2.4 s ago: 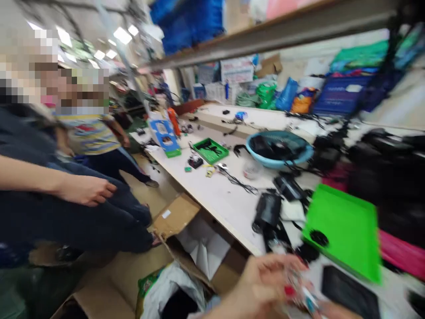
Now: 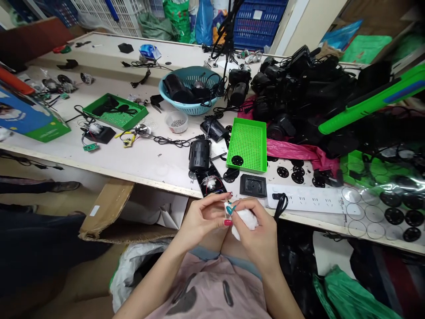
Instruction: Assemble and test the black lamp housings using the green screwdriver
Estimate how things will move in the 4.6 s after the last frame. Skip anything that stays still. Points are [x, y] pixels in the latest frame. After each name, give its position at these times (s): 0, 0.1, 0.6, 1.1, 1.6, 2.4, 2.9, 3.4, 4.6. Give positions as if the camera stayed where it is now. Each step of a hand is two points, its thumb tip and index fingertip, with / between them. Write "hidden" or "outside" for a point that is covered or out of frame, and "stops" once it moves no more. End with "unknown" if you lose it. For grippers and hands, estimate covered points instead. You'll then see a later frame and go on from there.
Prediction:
white wiping tissue: [245, 221] [248, 226] [253, 223] [237, 225] [239, 219] [248, 232] [255, 226] [254, 226] [247, 218]
left hand: [232, 223]/[231, 195] [233, 219]/[231, 192] [232, 227]/[219, 188] [233, 241]/[226, 203] [236, 246]/[228, 213] [236, 240]/[230, 202] [233, 233]/[228, 198] [234, 234]/[230, 198] [233, 229]/[230, 205]
right hand: [234, 211]/[237, 213] [236, 214]/[239, 216] [239, 212]/[242, 212] [229, 215]/[225, 211] [229, 213]/[227, 211] [237, 220]/[236, 219] [245, 216]/[245, 217] [241, 219]/[237, 217] [239, 210]/[237, 212]

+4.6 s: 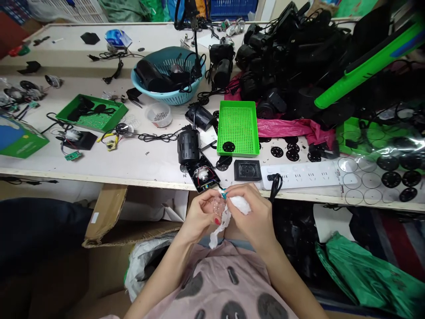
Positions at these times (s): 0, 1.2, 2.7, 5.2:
clear faceted lens disc: [216, 207] [208, 195] [245, 181] hidden
white wiping tissue: [238, 206] [269, 211] [278, 154] [278, 154]
open black lamp housing with wiring: [203, 174] [203, 174] [201, 174] [218, 203]
left hand: [224, 219]/[222, 194] [192, 205]/[213, 181] [188, 174]/[193, 177] [211, 202]/[211, 187]
right hand: [231, 198]/[228, 201] [259, 205]/[255, 204] [258, 179]/[259, 181] [206, 180]/[211, 187]

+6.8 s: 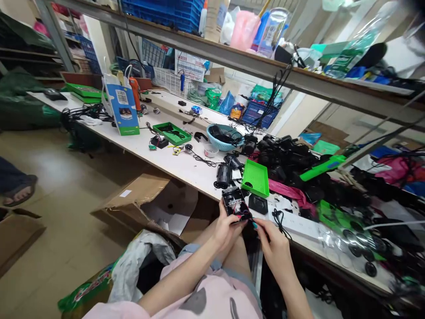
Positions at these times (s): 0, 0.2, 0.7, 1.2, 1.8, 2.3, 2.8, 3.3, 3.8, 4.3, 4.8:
open black lamp housing with wiring: [236, 204] [239, 207] [240, 207] [241, 206] [243, 198] [244, 194] [239, 189] [239, 190] [243, 190] [244, 190] [245, 192]
left hand: [241, 218]/[231, 198] [246, 221]/[233, 200] [248, 220]/[233, 198] [250, 220]/[235, 198] [249, 207]/[236, 191] [251, 200]/[236, 189] [248, 192]/[231, 186] [247, 193]/[233, 187] [250, 192]/[242, 189] [251, 192]/[239, 187] [252, 196]/[238, 187]
right hand: [259, 228]/[252, 221] [268, 227]/[259, 220] [269, 224]/[262, 219] [262, 222]/[258, 219] [257, 210]/[260, 213] [253, 207]/[257, 207] [259, 205]/[254, 203] [256, 201]/[252, 203] [256, 209]/[252, 205] [262, 204]/[260, 200] [256, 200]/[247, 192]

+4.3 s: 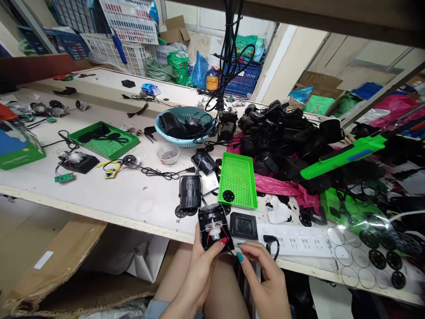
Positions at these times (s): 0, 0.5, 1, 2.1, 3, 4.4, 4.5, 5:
open black lamp housing with wiring: [214, 228] [218, 230] [219, 231] [221, 237] [223, 235] [221, 237] stops
left hand: [224, 238]/[210, 217] [226, 244]/[209, 216] [213, 247]/[208, 222] [218, 249]/[217, 231] [218, 247]/[219, 222] [216, 243]/[214, 223] stops
right hand: [243, 257]/[239, 250] [231, 259]/[214, 247] [227, 251]/[211, 245] [232, 249]/[219, 243] [228, 238]/[222, 244] [231, 246]/[220, 253] [230, 246]/[217, 250] [231, 248]/[218, 249]

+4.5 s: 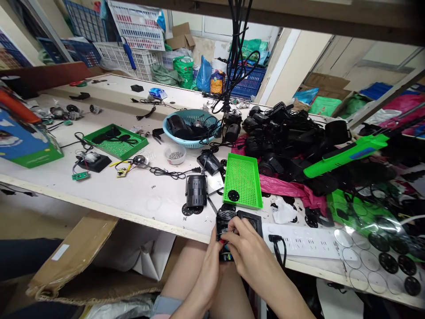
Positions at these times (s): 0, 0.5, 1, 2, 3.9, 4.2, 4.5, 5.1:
black ribbed housing cover: [196, 191] [196, 191] [196, 191] [196, 191] [196, 191] [196, 191] [196, 191] [200, 182]
left hand: [220, 238]/[220, 222] [223, 237]/[221, 221] [223, 239]/[218, 222] [225, 242]/[220, 224] [231, 242]/[217, 216] [237, 241]/[218, 216] [239, 243]/[223, 217] [224, 242]/[218, 218]
right hand: [236, 243]/[223, 246] [237, 244]/[224, 245] [240, 248]/[222, 244] [240, 244]/[226, 246] [250, 266]/[236, 249] [255, 261]/[246, 245] [259, 218]/[251, 208] [207, 203]/[201, 169]

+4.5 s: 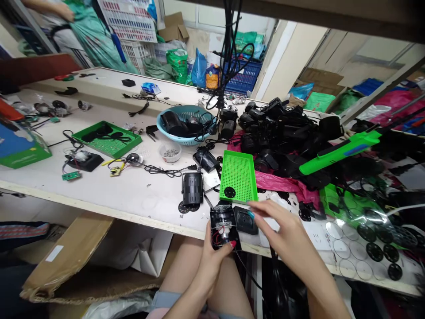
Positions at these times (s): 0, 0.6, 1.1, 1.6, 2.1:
black ribbed housing cover: [193, 189] [195, 180] [247, 232] [255, 208] [245, 210]
left hand: [235, 239]/[219, 214] [220, 238]/[215, 215] [218, 228]/[226, 211] [217, 227]/[218, 212] [210, 226]/[214, 213]
right hand: [254, 214]/[246, 205] [203, 201]/[196, 167] [267, 260]/[248, 211] [262, 222]/[260, 191] [255, 217]/[248, 206]

